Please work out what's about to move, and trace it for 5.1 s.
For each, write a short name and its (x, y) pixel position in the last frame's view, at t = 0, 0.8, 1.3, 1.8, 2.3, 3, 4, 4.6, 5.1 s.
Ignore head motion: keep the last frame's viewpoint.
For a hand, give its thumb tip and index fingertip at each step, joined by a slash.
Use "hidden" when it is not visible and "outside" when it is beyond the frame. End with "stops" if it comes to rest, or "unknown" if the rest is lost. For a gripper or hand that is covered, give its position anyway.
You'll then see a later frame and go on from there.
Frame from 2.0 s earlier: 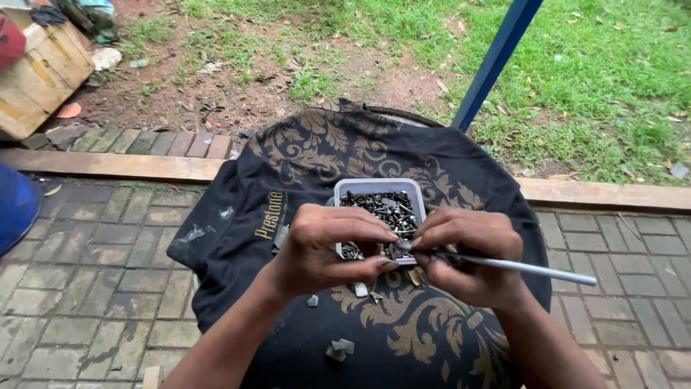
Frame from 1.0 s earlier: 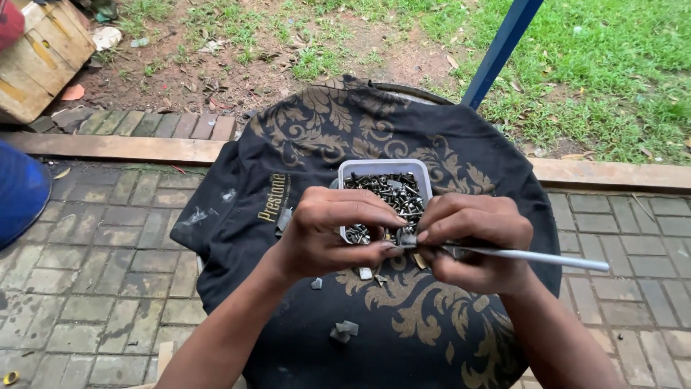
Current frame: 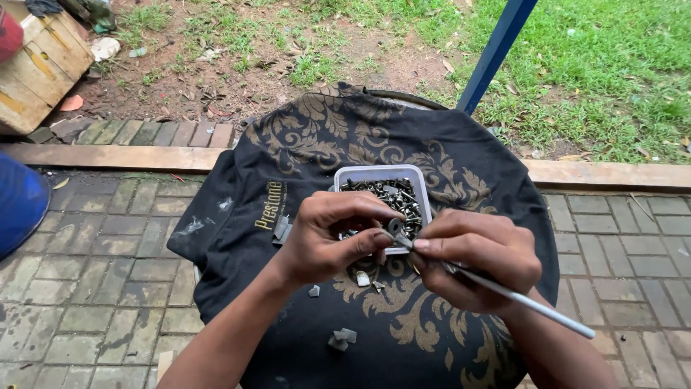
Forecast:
thin white-handled paintbrush: (497, 287) (498, 259) (476, 277) (472, 272) (473, 274) (475, 277) (475, 270) (478, 273) (471, 277)
small round gray metal fastener: (395, 228) (374, 219) (385, 222) stops
left hand: (391, 238)/(398, 223) (374, 237)/(378, 212) (384, 236)/(380, 215) (391, 245)/(386, 218) (391, 246)/(387, 219) (389, 242)/(386, 216) (387, 246)/(386, 216) (388, 243)/(394, 219) (385, 240)/(393, 216)
right hand: (417, 250)/(415, 255) (429, 226)/(441, 220) (423, 261)/(426, 247) (416, 245)/(423, 240) (417, 249)/(423, 241) (420, 252)/(427, 251) (419, 246)/(428, 240) (424, 254)/(432, 243) (416, 251)/(422, 241)

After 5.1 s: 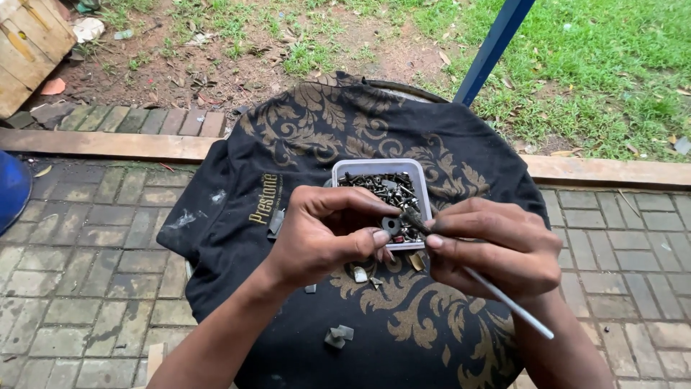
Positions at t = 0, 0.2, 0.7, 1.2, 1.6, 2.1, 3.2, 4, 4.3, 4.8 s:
thin white-handled paintbrush: (480, 279) (476, 285) (486, 267) (487, 271) (491, 274) (491, 273) (492, 280) (519, 257) (519, 261) (513, 258)
small round gray metal fastener: (390, 225) (389, 224) (389, 227) (390, 229) (389, 223) (391, 227) (392, 228) (401, 236) (400, 236) (402, 245)
left hand: (389, 239)/(398, 213) (386, 237)/(395, 212) (386, 242)/(396, 215) (389, 246)/(397, 219) (388, 237)/(396, 212) (391, 245)/(400, 216) (391, 246)/(399, 216) (400, 248)/(406, 226) (397, 253)/(407, 228) (393, 258)/(414, 210)
right hand: (422, 252)/(429, 240) (418, 264)/(424, 250) (428, 252)/(443, 235) (428, 258)/(457, 256) (427, 260)/(459, 258) (431, 255)/(466, 257) (434, 264)/(465, 263) (443, 242)/(483, 249) (446, 246)/(485, 256) (435, 246)/(478, 254)

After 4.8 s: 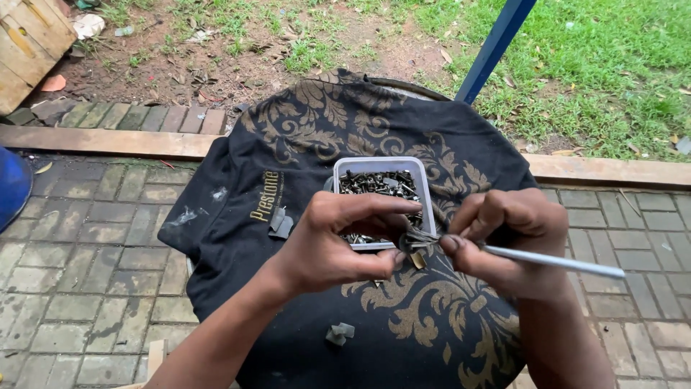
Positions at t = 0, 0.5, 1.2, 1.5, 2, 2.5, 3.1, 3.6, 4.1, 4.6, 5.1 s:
thin white-handled paintbrush: (516, 255) (515, 261) (513, 260) (513, 271) (521, 258) (520, 257) (524, 267) (524, 280) (518, 280) (512, 272) (520, 271)
small round gray metal fastener: (405, 242) (402, 242) (404, 243) (404, 249) (405, 249) (404, 237) (407, 243) (407, 254) (405, 259) stops
left hand: (396, 255)/(417, 207) (393, 255)/(414, 214) (396, 256)/(415, 215) (391, 263)/(417, 216) (394, 256)/(422, 214) (397, 241)/(415, 208) (399, 251)/(418, 213) (393, 262)/(422, 221) (396, 273)/(422, 230) stops
right hand: (438, 243)/(481, 251) (436, 244)/(487, 254) (437, 243)/(481, 251) (442, 255)/(487, 258) (439, 250)/(490, 255) (439, 239)/(481, 252) (444, 251)/(488, 256) (440, 266)/(488, 269) (436, 272)/(483, 273) (435, 269)/(474, 269) (447, 271)/(486, 268)

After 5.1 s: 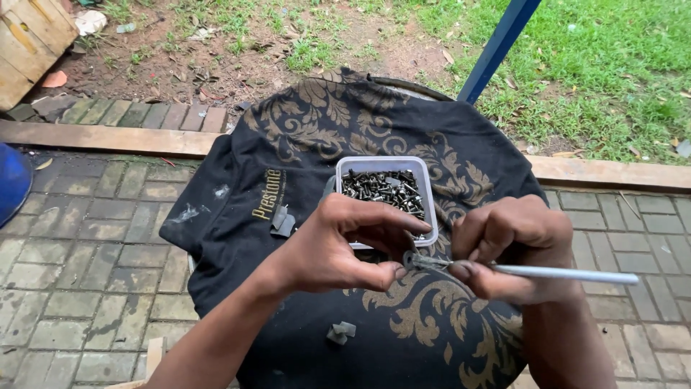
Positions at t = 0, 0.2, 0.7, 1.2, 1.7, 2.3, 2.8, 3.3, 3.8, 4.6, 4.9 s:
thin white-handled paintbrush: (525, 271) (527, 270) (518, 274) (516, 268) (513, 244) (507, 227) (494, 235) (478, 263) (481, 272) (485, 276) (486, 275)
small round gray metal fastener: (408, 259) (407, 255) (405, 242) (406, 238) (407, 228) (403, 221) (398, 223) (398, 222) (395, 218) (401, 228) (402, 227)
left hand: (395, 272)/(426, 231) (397, 269)/(426, 226) (396, 252)/(421, 210) (404, 252)/(418, 208) (403, 231)/(412, 211) (404, 230)/(401, 205) (404, 241)/(395, 196) (405, 244)/(399, 186) (399, 236)/(396, 186) (407, 250)/(408, 198) (402, 243)/(408, 198)
right hand: (452, 270)/(490, 268) (442, 254)/(492, 259) (442, 245)/(488, 256) (441, 240)/(483, 252) (446, 229)/(480, 239) (449, 218)/(482, 225) (449, 231)/(470, 229) (429, 256)/(454, 249) (435, 257)/(461, 257) (431, 259)/(465, 260) (434, 254)/(472, 255)

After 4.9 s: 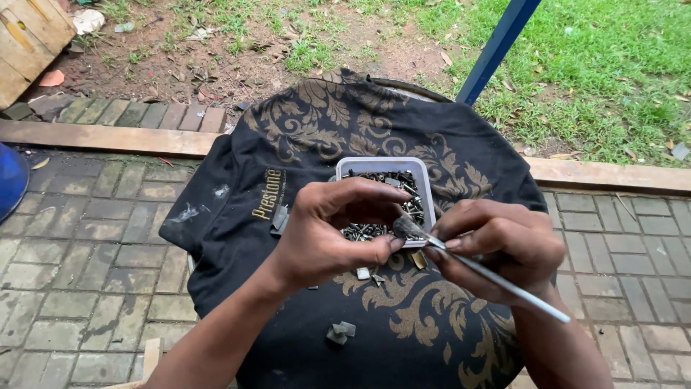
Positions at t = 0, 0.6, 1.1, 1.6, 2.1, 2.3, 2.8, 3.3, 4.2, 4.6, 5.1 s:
thin white-handled paintbrush: (483, 274) (492, 278) (487, 281) (484, 275) (496, 284) (487, 277) (501, 276) (504, 266) stops
left hand: (399, 243)/(406, 198) (399, 238)/(400, 191) (395, 234)/(397, 190) (396, 240)/(401, 195) (398, 236)/(400, 192) (392, 236)/(405, 198) (394, 238)/(406, 204) (397, 237)/(406, 209) stops
right hand: (432, 254)/(469, 255) (435, 256)/(471, 258) (429, 257)/(467, 262) (428, 256)/(467, 260) (430, 257)/(470, 266) (431, 260)/(465, 263) (440, 252)/(474, 261) (443, 242)/(481, 253) stops

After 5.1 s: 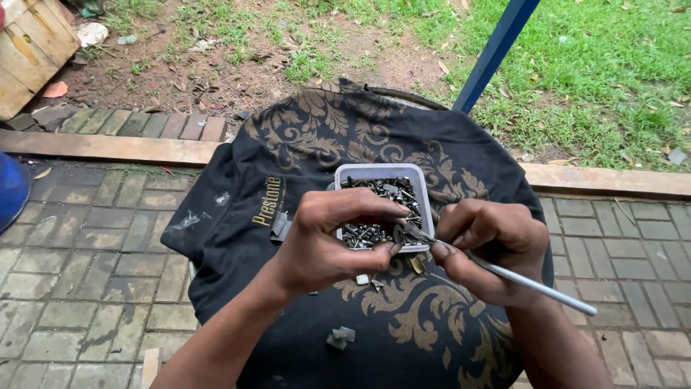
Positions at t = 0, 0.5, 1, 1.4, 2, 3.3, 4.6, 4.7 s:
thin white-handled paintbrush: (499, 270) (498, 273) (498, 269) (497, 273) (503, 270) (500, 263) (501, 236) (498, 239)
left hand: (394, 240)/(407, 213) (398, 244)/(405, 206) (400, 249)/(410, 209) (401, 251)/(411, 212) (397, 251)/(409, 214) (389, 242)/(406, 207) (401, 230)/(405, 213) (400, 228)/(408, 209)
right hand: (434, 248)/(471, 254) (432, 248)/(469, 256) (437, 247)/(472, 251) (433, 249)/(470, 255) (433, 251)/(471, 252) (433, 244)/(463, 249) (438, 224)/(468, 229) (441, 230)/(468, 232)

